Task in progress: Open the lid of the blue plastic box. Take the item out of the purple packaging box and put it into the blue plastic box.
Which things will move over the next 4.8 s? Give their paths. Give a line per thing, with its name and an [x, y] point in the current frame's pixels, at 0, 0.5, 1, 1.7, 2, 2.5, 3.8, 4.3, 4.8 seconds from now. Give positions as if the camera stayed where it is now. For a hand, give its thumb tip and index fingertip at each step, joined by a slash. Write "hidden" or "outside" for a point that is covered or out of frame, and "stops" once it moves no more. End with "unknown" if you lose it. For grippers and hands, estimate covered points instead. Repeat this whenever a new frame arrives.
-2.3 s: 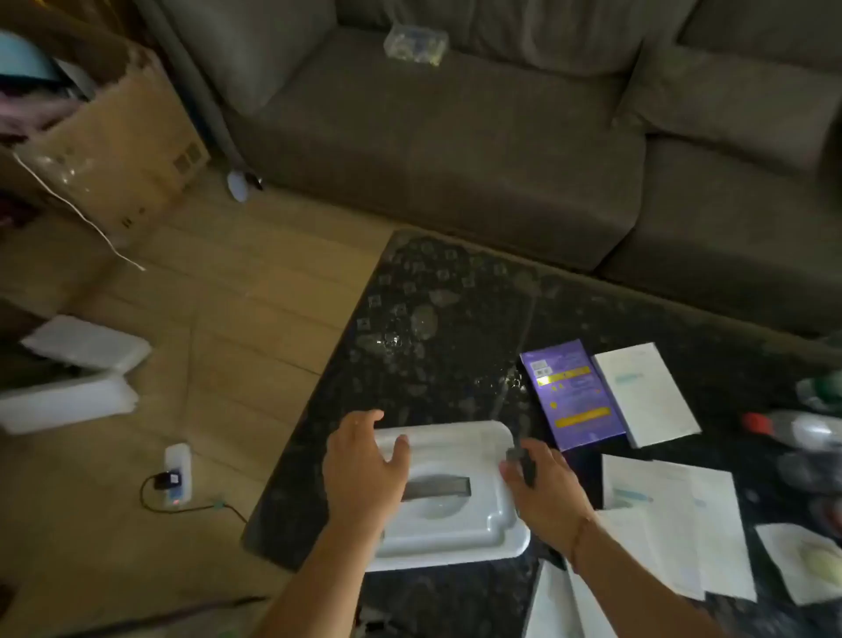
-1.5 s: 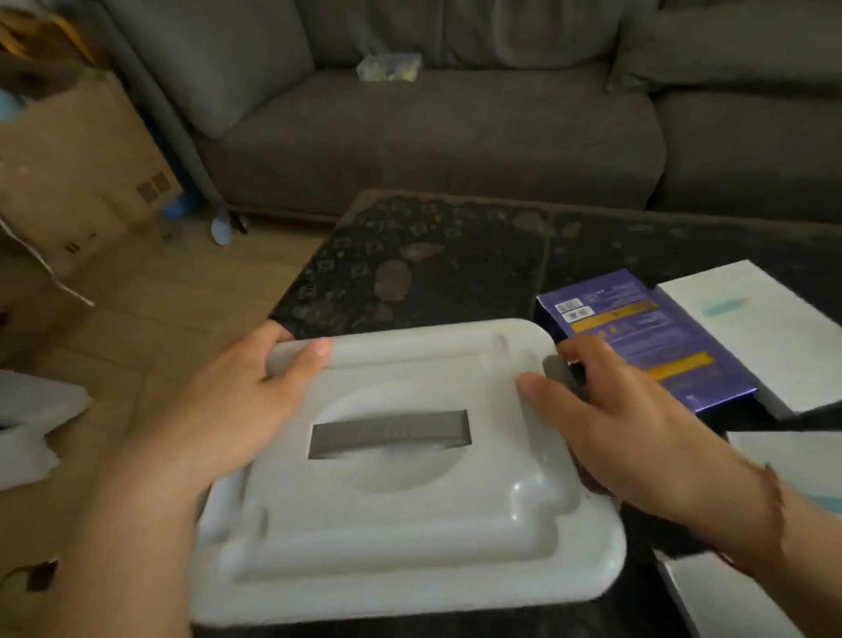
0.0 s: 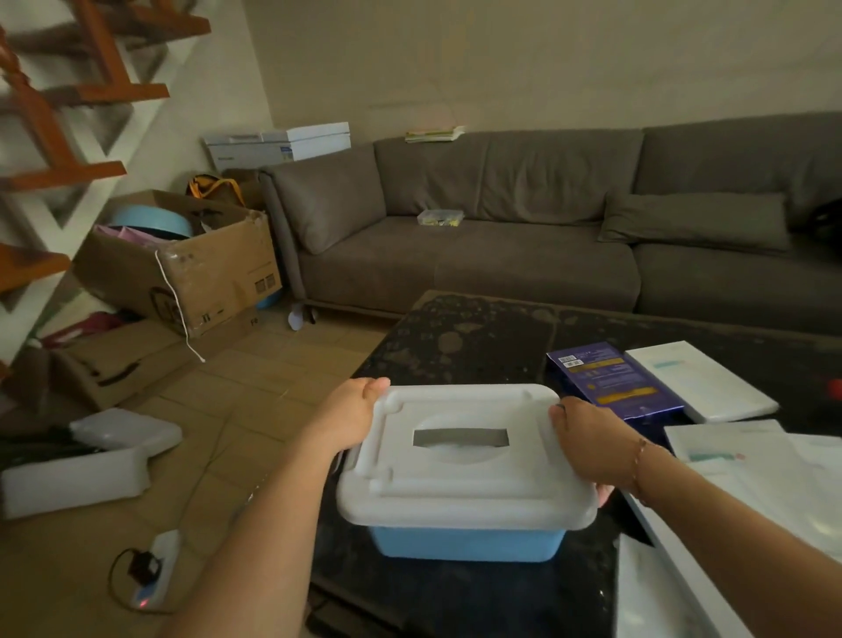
white plastic lid with grey handle: [463, 450] [462, 449] [468, 457] [467, 444] [466, 440] [455, 281] [464, 376] stops
blue plastic box: [466, 537] [466, 537] [466, 537] [466, 537] [466, 537] [466, 537] [457, 486] [455, 456] [430, 444]
left hand: [381, 374]/[382, 384] [349, 394]/[367, 398] [365, 405]/[368, 389] [364, 413]/[372, 386] [358, 403]/[370, 385] [331, 283]/[336, 254] [380, 573]/[402, 422] [454, 498]/[431, 389] [771, 462]/[758, 425]
right hand: [549, 407]/[548, 414] [580, 412]/[567, 415] [565, 420]/[568, 428] [566, 425]/[564, 420] [568, 419]/[569, 422] [581, 281]/[569, 275] [549, 575]/[569, 433] [573, 485]/[582, 425] [621, 415]/[652, 395]

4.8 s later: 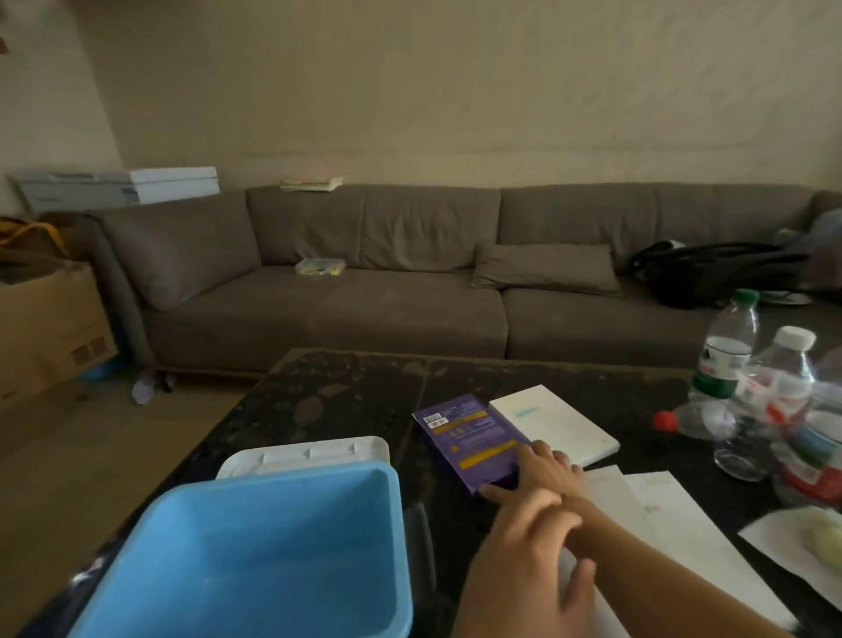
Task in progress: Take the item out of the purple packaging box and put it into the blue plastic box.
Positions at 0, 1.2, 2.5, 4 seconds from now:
purple packaging box: [471, 441] [536, 443] outside outside
left hand: [603, 538]/[590, 491] [577, 525]/[554, 488] outside/[554, 616] [506, 608]/[546, 614]
right hand: [478, 484]/[510, 452] [590, 431]/[597, 411] [721, 580]/[709, 580] [835, 579]/[820, 576]

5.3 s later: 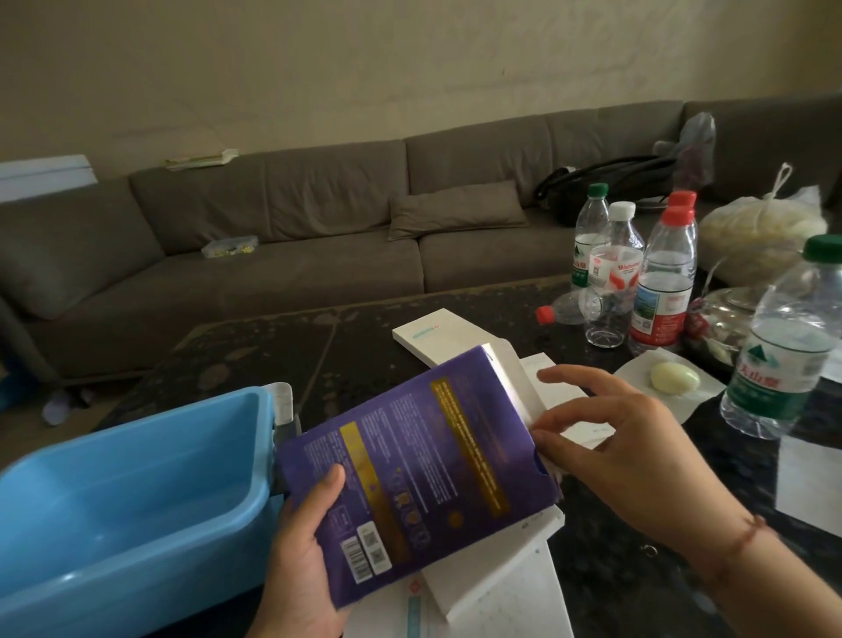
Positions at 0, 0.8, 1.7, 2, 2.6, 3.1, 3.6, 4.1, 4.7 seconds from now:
purple packaging box: [418, 471] [439, 405] [411, 498] [380, 542] hidden hidden hidden hidden hidden
purple and silver face mask sachet: hidden hidden hidden [662, 571] [185, 431] [11, 492] outside [123, 488] [159, 537]
left hand: [344, 462]/[364, 441] [406, 454]/[377, 418] [426, 474]/[391, 407] [413, 466]/[405, 423] [112, 417]/[133, 393] outside outside outside outside
right hand: [525, 436]/[520, 435] [564, 396]/[557, 403] unknown

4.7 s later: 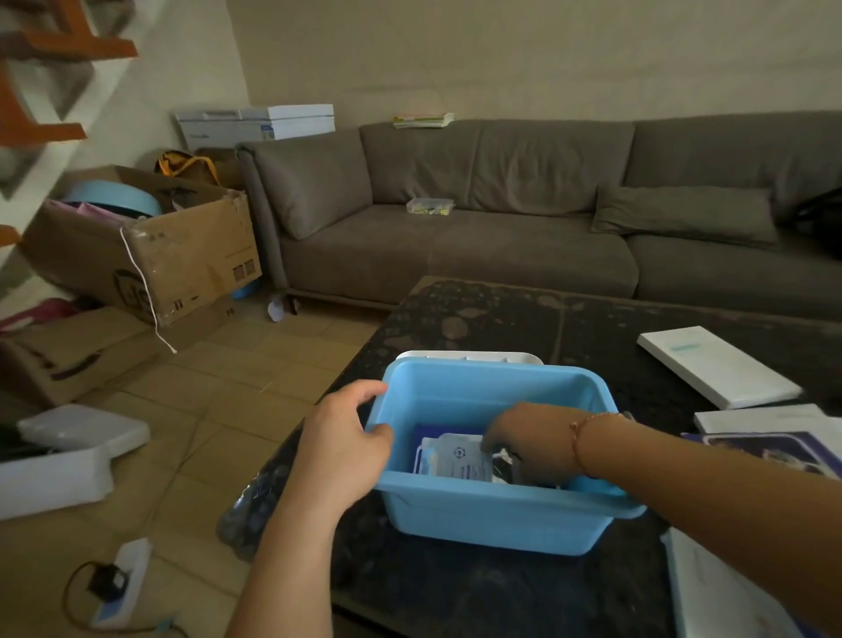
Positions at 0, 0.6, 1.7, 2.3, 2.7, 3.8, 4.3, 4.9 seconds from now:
purple packaging box: [770, 454] [770, 454] outside outside outside [805, 574] stops
purple and silver face mask sachet: hidden hidden hidden hidden hidden outside outside [514, 396]
left hand: [383, 404]/[376, 359] [384, 416]/[385, 369] outside outside/[839, 529] outside outside outside [380, 356]/[366, 336]
right hand: [513, 475]/[483, 453] [502, 505]/[475, 487] outside outside outside outside outside [543, 359]/[535, 367]

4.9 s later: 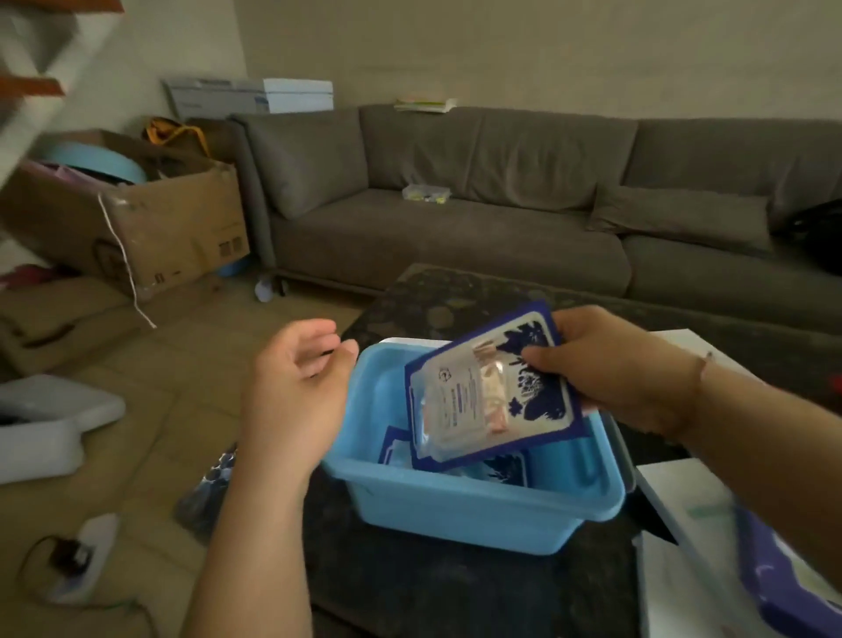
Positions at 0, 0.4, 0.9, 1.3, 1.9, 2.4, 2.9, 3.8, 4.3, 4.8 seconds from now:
purple packaging box: [789, 572] [789, 572] [789, 572] [789, 572] [789, 572] [789, 572] [838, 549] [791, 510] [780, 510] [779, 537]
purple and silver face mask sachet: [489, 388] [455, 434] [454, 452] [446, 455] [442, 454] [483, 461] stops
left hand: [349, 339]/[337, 317] [359, 355]/[353, 336] [363, 363]/[356, 344] [364, 365]/[358, 344] [364, 362]/[360, 343] [609, 431]/[607, 433] outside outside/[836, 632] outside [674, 455]/[682, 446]
right hand: [521, 352]/[513, 359] [486, 420]/[480, 416] [496, 451]/[484, 437] [491, 468]/[482, 458] [476, 478]/[469, 471] outside outside outside outside unknown

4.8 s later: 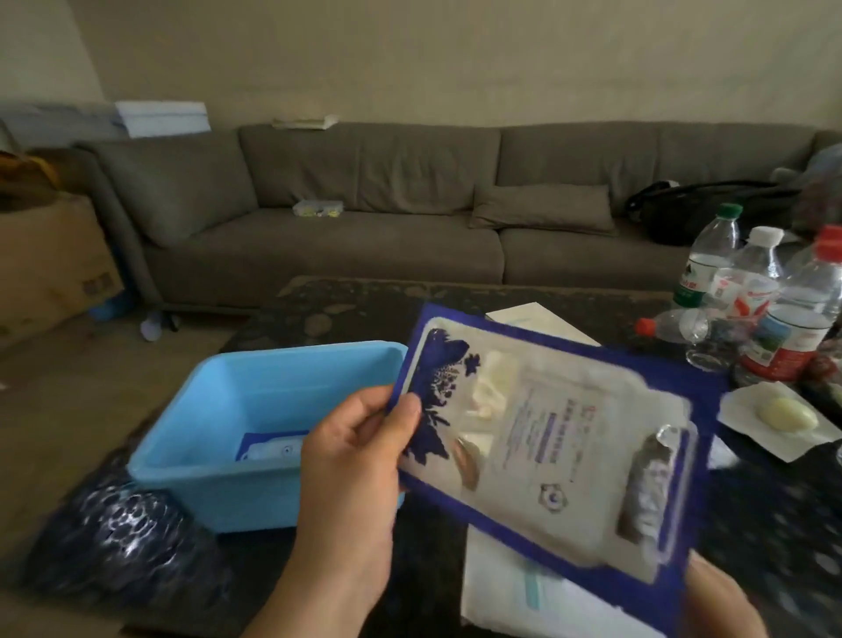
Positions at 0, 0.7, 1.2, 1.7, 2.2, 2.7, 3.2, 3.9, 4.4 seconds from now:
purple packaging box: [595, 457] [604, 486] [604, 486] [604, 486] [604, 486] [604, 486] [604, 486] [575, 424] [571, 424]
purple and silver face mask sachet: [553, 454] [391, 425] [307, 387] [301, 409] [295, 446] [286, 446] [303, 443] stops
left hand: [420, 395]/[428, 387] [361, 414]/[364, 375] [233, 356]/[244, 355] [62, 363]/[78, 354] [63, 361]/[92, 350] [73, 357]/[100, 347] [487, 463]/[485, 469] [601, 524]/[618, 494] [601, 502]/[608, 506]

